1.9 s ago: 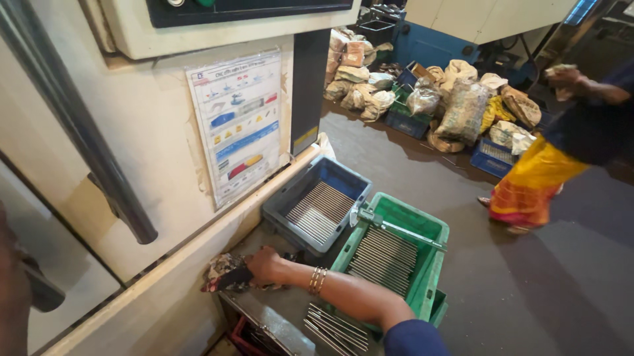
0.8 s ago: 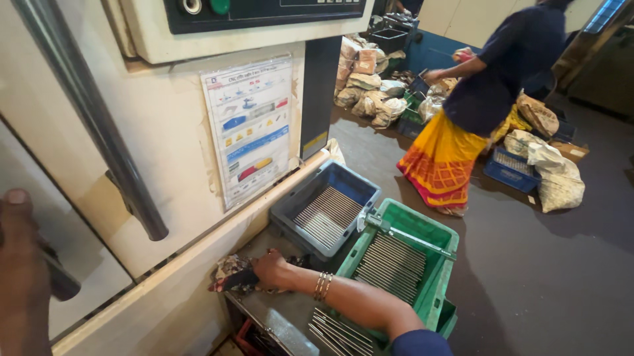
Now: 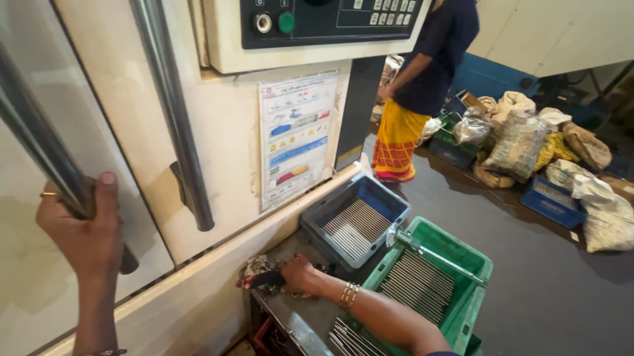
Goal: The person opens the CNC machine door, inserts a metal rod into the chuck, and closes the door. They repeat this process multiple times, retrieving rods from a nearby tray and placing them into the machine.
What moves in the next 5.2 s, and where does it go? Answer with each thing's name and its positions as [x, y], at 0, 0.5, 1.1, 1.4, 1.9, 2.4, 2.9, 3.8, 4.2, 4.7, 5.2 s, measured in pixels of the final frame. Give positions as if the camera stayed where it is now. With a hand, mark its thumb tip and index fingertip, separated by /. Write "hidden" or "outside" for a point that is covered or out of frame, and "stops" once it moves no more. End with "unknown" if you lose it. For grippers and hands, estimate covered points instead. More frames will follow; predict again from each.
cream sliding machine door with window and bar handle: [40, 168] outside outside outside stops
left hand: [109, 174]/[98, 199] [108, 172]/[95, 193] [107, 175]/[97, 193] [105, 175]/[98, 187] stops

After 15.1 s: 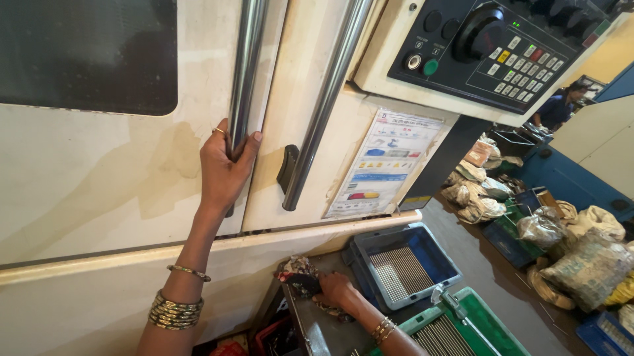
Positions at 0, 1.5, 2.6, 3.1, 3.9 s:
left hand: [259, 133]/[248, 145] [259, 133]/[249, 143] [259, 133]/[248, 144] [263, 135]/[252, 146] [257, 128]/[235, 152]

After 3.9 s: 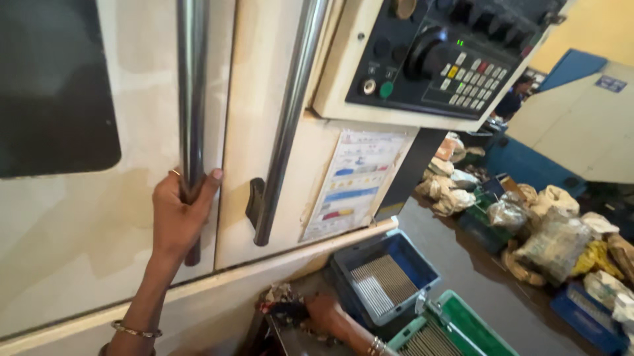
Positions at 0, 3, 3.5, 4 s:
cream sliding machine door with window and bar handle: [117, 180] hidden outside outside
thin steel rod: hidden outside [183, 304] [89, 146]
right hand: [303, 328]/[311, 306] outside/[284, 349] [167, 314]/[160, 341] [66, 133]/[62, 142]

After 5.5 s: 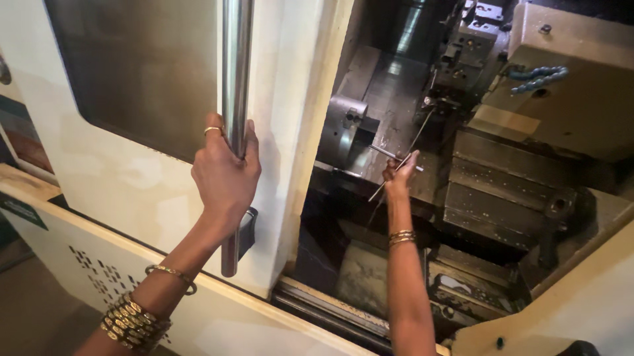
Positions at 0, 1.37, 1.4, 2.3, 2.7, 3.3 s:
cream sliding machine door with window and bar handle: [183, 173] [165, 160] [165, 160] [161, 160] stops
thin steel rod: [396, 158] [407, 156] [406, 156] [390, 151] [387, 150] [379, 145]
thin steel rod: [389, 178] [401, 176] [401, 176] [378, 170] [384, 180] [378, 176]
left hand: [251, 126]/[228, 126] [227, 116]/[205, 122] [227, 116]/[205, 123] [222, 119]/[200, 122] stops
right hand: [420, 149]/[399, 154] [421, 147]/[411, 153] [421, 147]/[411, 153] [396, 136]/[382, 141] [396, 149]/[394, 158] [376, 142]/[380, 155]

